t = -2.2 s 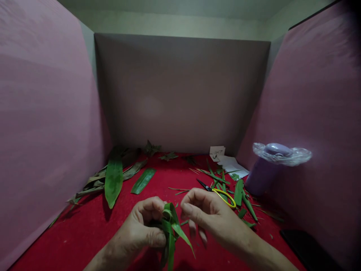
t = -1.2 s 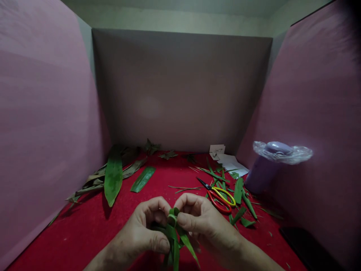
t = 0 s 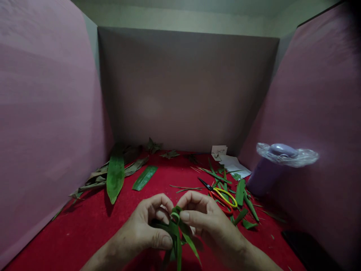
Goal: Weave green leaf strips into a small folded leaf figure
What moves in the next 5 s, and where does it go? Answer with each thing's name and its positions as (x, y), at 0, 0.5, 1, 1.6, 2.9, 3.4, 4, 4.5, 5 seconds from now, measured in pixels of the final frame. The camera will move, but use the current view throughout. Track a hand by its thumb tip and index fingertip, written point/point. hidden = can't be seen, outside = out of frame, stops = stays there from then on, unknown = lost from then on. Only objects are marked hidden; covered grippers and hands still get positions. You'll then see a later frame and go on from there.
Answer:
woven green leaf figure: (175, 227) (175, 228) (176, 227) (174, 224) (172, 211) (174, 218) (177, 226) (177, 225) (176, 215)
left hand: (174, 247)/(171, 219) (173, 247)/(171, 216) (173, 244)/(171, 224) (176, 237)/(177, 214) (175, 217)/(170, 201) (169, 217)/(168, 212) (167, 220)/(178, 221) (167, 220)/(174, 218) (175, 220)/(171, 204)
right hand: (180, 215)/(181, 212) (178, 221)/(181, 213) (180, 217)/(180, 211) (179, 220)/(174, 220) (189, 218)/(191, 233) (198, 229)/(198, 244) (188, 227)/(194, 242) (195, 225)/(199, 243) (196, 231)/(204, 246)

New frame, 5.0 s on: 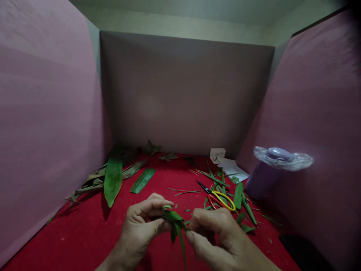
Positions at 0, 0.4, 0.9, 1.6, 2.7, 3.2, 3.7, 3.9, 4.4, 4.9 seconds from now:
woven green leaf figure: (175, 219) (172, 216) (172, 215) (173, 217) (173, 226) (172, 228) (172, 229) (172, 232) (174, 239) (176, 231)
left hand: (174, 224)/(170, 207) (172, 220)/(168, 207) (173, 219)/(170, 207) (174, 220)/(172, 205) (177, 218)/(176, 217) (180, 216)/(174, 230) (178, 219)/(174, 227) (178, 223)/(178, 224) (180, 227)/(178, 239) unknown
right hand: (195, 235)/(203, 250) (194, 233)/(202, 243) (186, 229)/(190, 232) (189, 222)/(197, 235) (183, 221)/(189, 234) (184, 221)/(189, 235) (184, 223)/(190, 236) (185, 225)/(189, 238) (186, 228)/(192, 242) (185, 225)/(193, 240)

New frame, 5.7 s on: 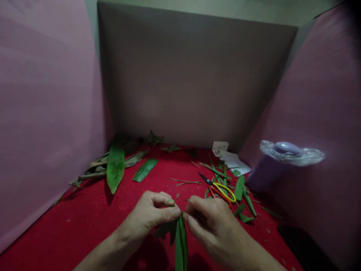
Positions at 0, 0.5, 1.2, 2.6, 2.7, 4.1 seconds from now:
woven green leaf figure: (177, 221) (176, 208) (177, 208) (177, 204) stops
left hand: (182, 210)/(175, 222) (177, 197)/(172, 207) (179, 199)/(174, 208) (172, 188)/(183, 198) (167, 182)/(181, 193) (178, 201)/(175, 204)
right hand: (187, 214)/(194, 228) (190, 201)/(189, 209) (192, 207)/(189, 214) (192, 200)/(194, 210) (196, 198)/(194, 206) (184, 204)/(181, 197)

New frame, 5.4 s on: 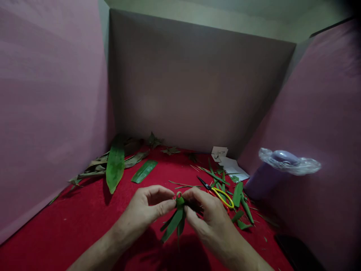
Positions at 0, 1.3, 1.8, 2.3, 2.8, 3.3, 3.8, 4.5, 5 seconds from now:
woven green leaf figure: (179, 209) (185, 215) (187, 220) (186, 220) (183, 215) (183, 215) (181, 211) stops
left hand: (178, 205)/(178, 200) (186, 215)/(183, 216) (190, 217)/(188, 210) (188, 216)/(186, 211) (185, 212)/(183, 209) (184, 212)/(183, 205) (185, 209)/(181, 207) (185, 212)/(182, 211) (185, 214)/(187, 209)
right hand: (186, 207)/(182, 208) (195, 215)/(193, 225) (196, 219)/(198, 231) (197, 217)/(198, 230) (224, 202)/(199, 212) (227, 205)/(203, 216) (191, 226)/(188, 227) (188, 228)/(179, 218) (187, 226)/(183, 212)

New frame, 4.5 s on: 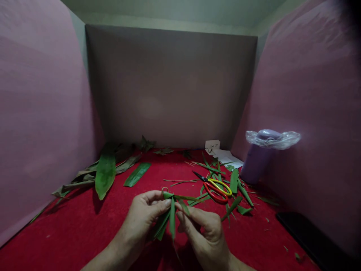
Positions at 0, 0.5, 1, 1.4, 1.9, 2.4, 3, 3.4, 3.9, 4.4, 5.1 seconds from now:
woven green leaf figure: (171, 205) (171, 205) (171, 207) (169, 206) (165, 207) (174, 211) (176, 210) (177, 210) (176, 209) (173, 199) (179, 212)
left hand: (176, 202)/(174, 203) (176, 204)/(178, 199) (175, 204)/(179, 199) (172, 199)/(170, 204) (169, 202)/(167, 204) (176, 214)/(180, 211) (178, 206)/(182, 210) (180, 208)/(183, 207) (182, 209)/(181, 208) (174, 201)/(177, 197) (162, 216)/(185, 212)
right hand: (180, 218)/(171, 209) (181, 217)/(175, 204) (185, 227)/(175, 200) (181, 231)/(165, 207) (182, 234)/(168, 218) (178, 214)/(176, 215) (180, 211)/(173, 214) (181, 219)/(174, 211) (180, 216)/(175, 216) (200, 191)/(191, 188) (193, 224)/(184, 217)

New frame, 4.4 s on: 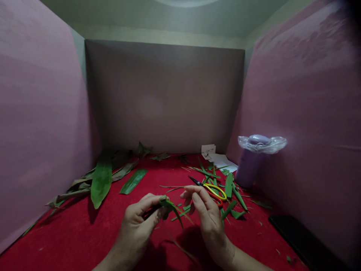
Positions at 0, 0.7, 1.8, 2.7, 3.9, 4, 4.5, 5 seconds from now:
woven green leaf figure: (168, 206) (172, 220) (174, 231) (174, 215) (170, 214) (170, 214) stops
left hand: (168, 208)/(171, 204) (156, 223)/(177, 219) unknown
right hand: (194, 197)/(185, 194) (186, 230)/(177, 224) (188, 231)/(182, 236) (188, 221)/(184, 223) (183, 219)/(179, 222) (183, 222)/(180, 227) (184, 214)/(183, 224) (183, 218)/(179, 210)

